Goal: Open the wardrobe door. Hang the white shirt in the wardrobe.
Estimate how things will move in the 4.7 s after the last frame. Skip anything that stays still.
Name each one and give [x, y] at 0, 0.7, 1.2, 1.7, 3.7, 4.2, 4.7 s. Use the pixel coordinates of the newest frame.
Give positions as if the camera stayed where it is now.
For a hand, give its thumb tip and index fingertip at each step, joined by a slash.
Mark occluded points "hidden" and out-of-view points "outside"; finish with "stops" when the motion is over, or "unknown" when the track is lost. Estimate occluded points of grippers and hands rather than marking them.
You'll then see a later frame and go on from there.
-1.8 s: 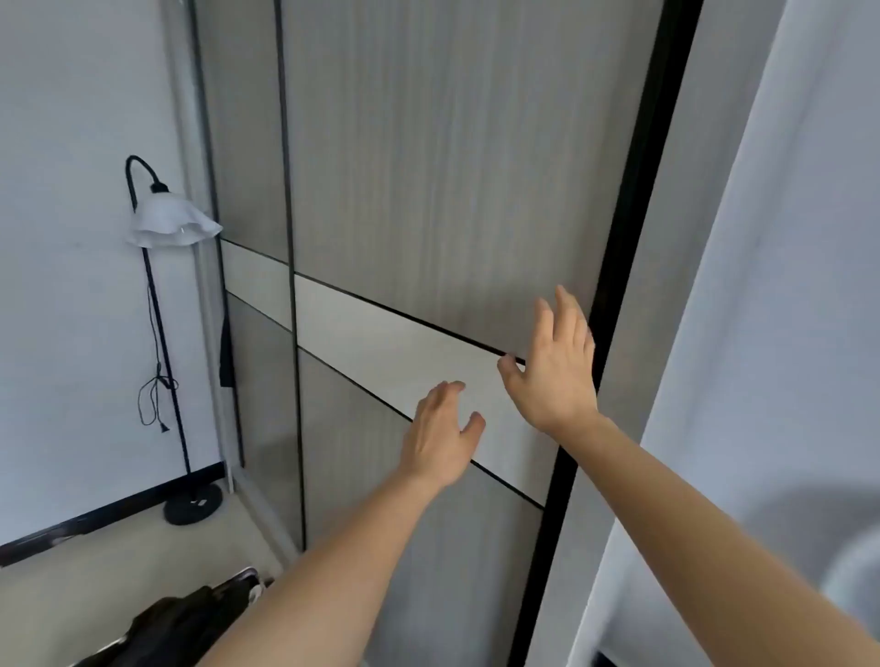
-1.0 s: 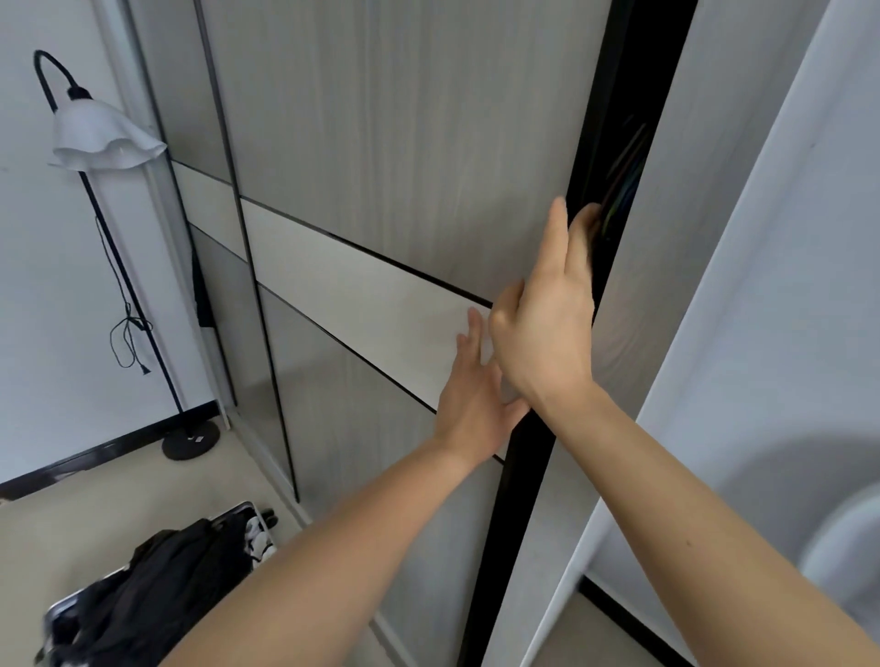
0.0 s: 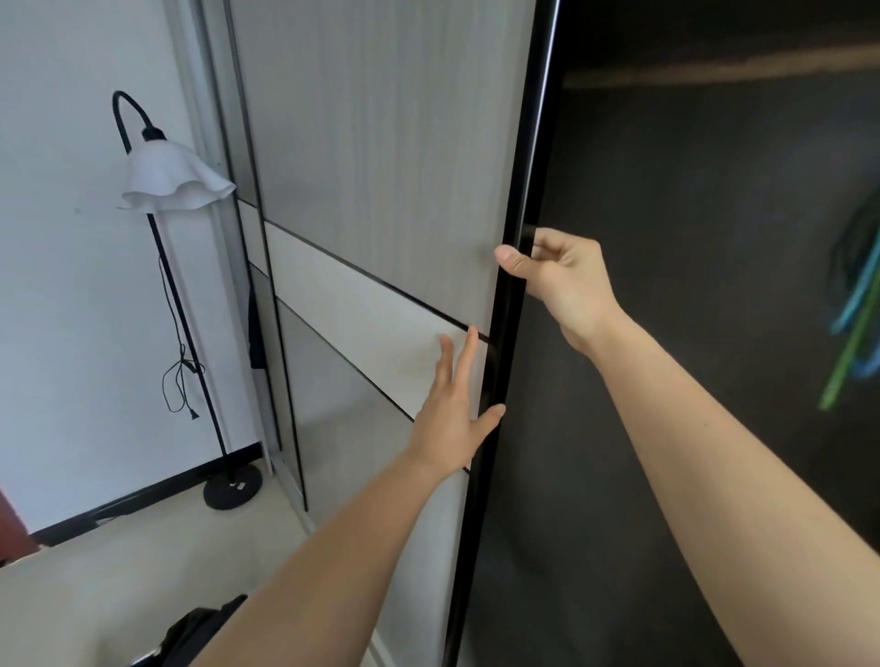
grey sliding wardrobe door: [378, 309] [324, 242] [311, 232] [309, 232] [270, 266] stops
left hand: [505, 399]/[469, 325] [385, 329]/[366, 271] [352, 310]/[348, 300] [346, 308]/[340, 290] outside unknown
right hand: [497, 252]/[529, 278] [364, 218]/[385, 223] [347, 214]/[379, 197] [340, 215]/[368, 222] outside unknown

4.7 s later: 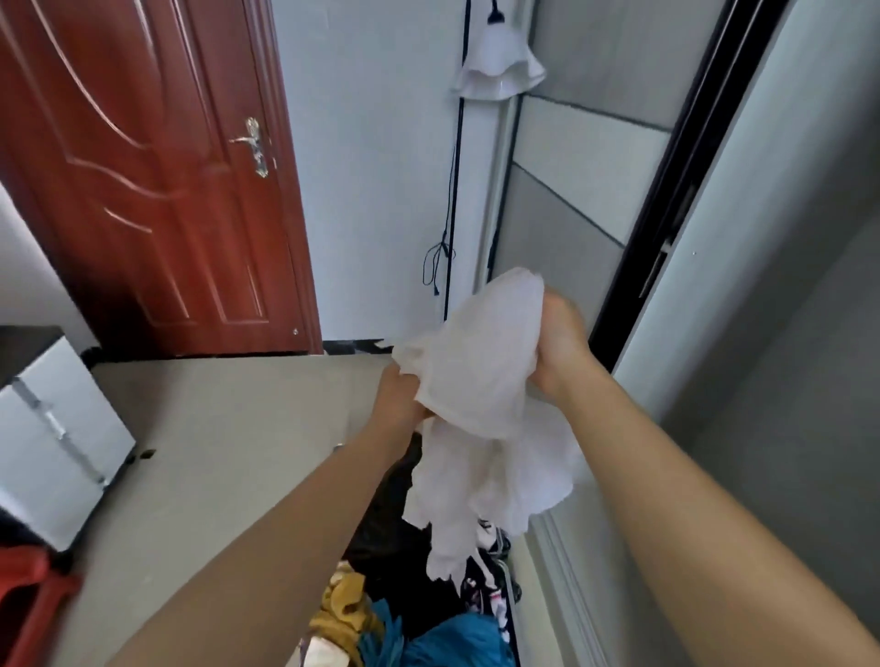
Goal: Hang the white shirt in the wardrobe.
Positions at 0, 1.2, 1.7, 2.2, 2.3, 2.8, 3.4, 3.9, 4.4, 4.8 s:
white shirt: [484, 419] [435, 251] [456, 203] [446, 231] [452, 233] [434, 287] [442, 277] [512, 246] [620, 317] [763, 304]
left hand: [425, 394]/[439, 379] [310, 31]/[349, 36] outside [456, 303]/[429, 304] [432, 246]/[420, 262] [437, 63]/[447, 91] [378, 148]/[392, 165] [479, 237]/[474, 239] [651, 19]/[651, 53] outside
right hand: [512, 292]/[500, 301] [535, 27]/[523, 66] [493, 134]/[479, 133] outside outside [500, 218]/[504, 224] [497, 97]/[491, 104] [578, 17]/[575, 28] [767, 235]/[777, 225] outside

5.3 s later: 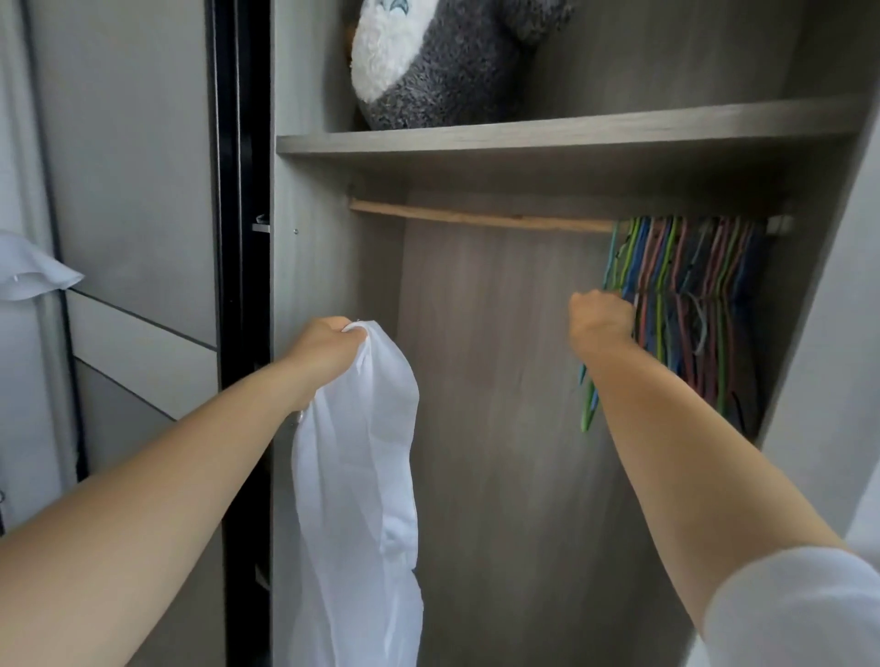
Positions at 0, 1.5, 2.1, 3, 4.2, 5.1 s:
white shirt: [360, 502] outside outside outside outside outside
light blue hanger: [602, 309] [324, 551] [203, 591] [117, 650] outside [81, 527]
left hand: [359, 330]/[366, 333] [153, 405]/[154, 420] [89, 621]/[83, 621] [31, 508]/[65, 512] outside outside
right hand: [599, 314]/[588, 308] [296, 488]/[297, 507] [172, 517]/[166, 509] outside [109, 566]/[94, 569] [226, 463]/[255, 477]

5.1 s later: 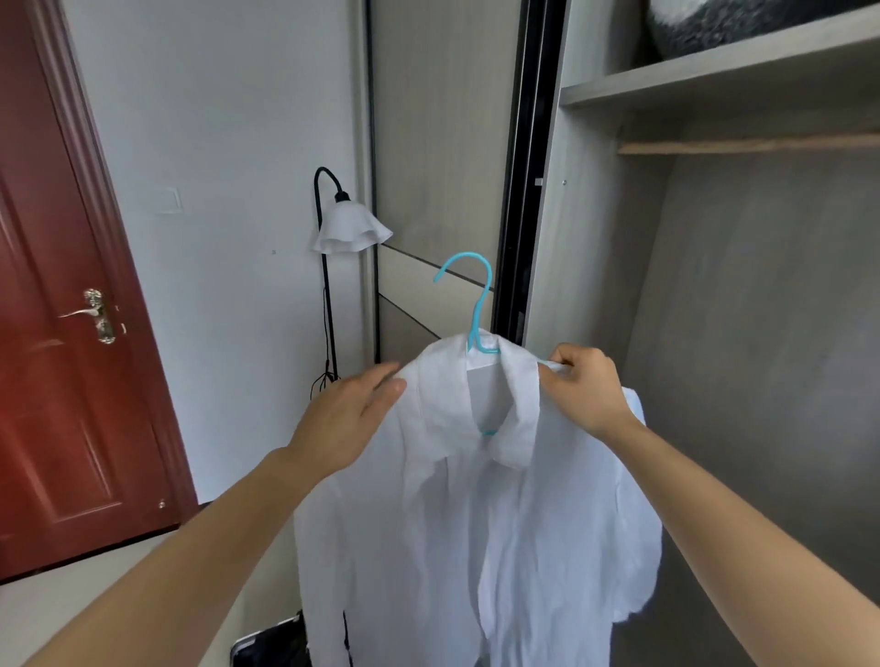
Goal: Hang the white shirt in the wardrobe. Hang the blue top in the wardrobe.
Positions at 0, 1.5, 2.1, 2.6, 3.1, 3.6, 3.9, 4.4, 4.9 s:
white shirt: [478, 523] [684, 306] [661, 251] [631, 249] [621, 272] [540, 354] stops
light blue hanger: [478, 385] [684, 206] [663, 189] [630, 192] [613, 179] stops
left hand: [394, 381]/[400, 380] [637, 222]/[647, 226] [623, 220]/[612, 233] [573, 216]/[572, 232] [550, 267]/[547, 246] [442, 424]/[446, 408] [369, 569]/[375, 551] outside outside
right hand: [541, 369]/[563, 384] [674, 192]/[658, 211] [643, 200]/[636, 200] [602, 214]/[591, 206] [582, 257]/[577, 249] [495, 419]/[496, 395] [435, 569]/[438, 538] outside outside

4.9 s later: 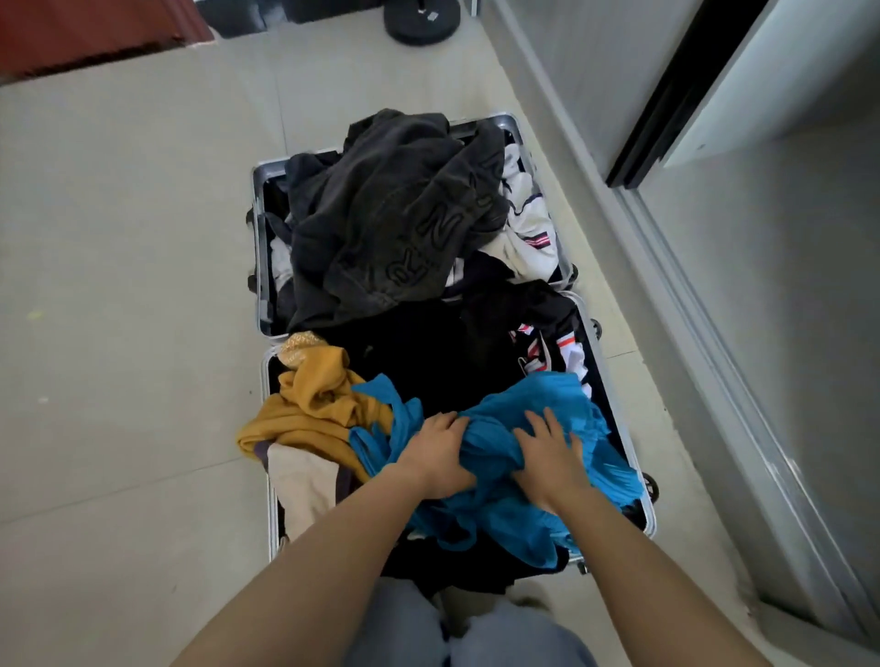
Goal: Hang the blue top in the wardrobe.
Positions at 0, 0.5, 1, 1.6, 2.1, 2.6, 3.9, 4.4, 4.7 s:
blue top: [498, 461] [534, 440] hidden hidden hidden hidden hidden hidden hidden
left hand: [479, 478]/[467, 409] [518, 437]/[471, 374] unknown
right hand: [507, 466]/[516, 426] [595, 344]/[591, 336] unknown

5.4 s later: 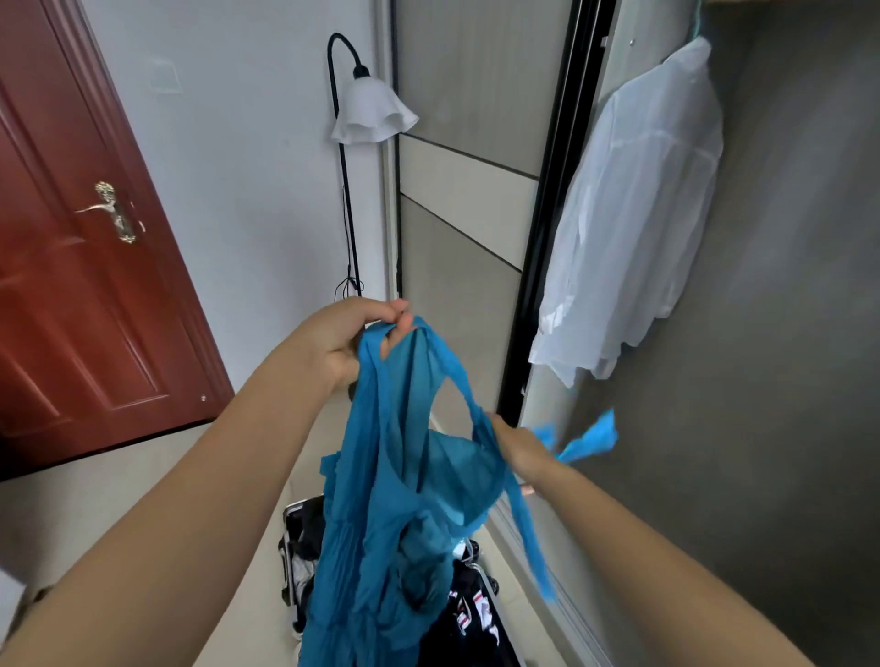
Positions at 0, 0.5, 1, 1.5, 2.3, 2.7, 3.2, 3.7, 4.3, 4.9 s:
blue top: [399, 502] [417, 494] [584, 409] [750, 290] [733, 288] [698, 302] [619, 324] [558, 318] [518, 324] [546, 385]
green hanger: hidden hidden outside outside outside outside [785, 251] [744, 290] [678, 283] [607, 279]
left hand: [404, 322]/[412, 308] [426, 313]/[425, 302] [542, 266]/[546, 257] [767, 104]/[777, 97] [800, 130]/[788, 129] [727, 154]/[734, 142] [604, 191]/[619, 159] [575, 153]/[570, 138] [546, 167]/[553, 147] [551, 242]/[556, 245]
right hand: [486, 411]/[481, 447] [438, 478]/[455, 522] [748, 306]/[726, 303] outside outside outside [828, 180]/[838, 201] [762, 233]/[783, 247] [687, 236]/[711, 249] [613, 203]/[623, 221]

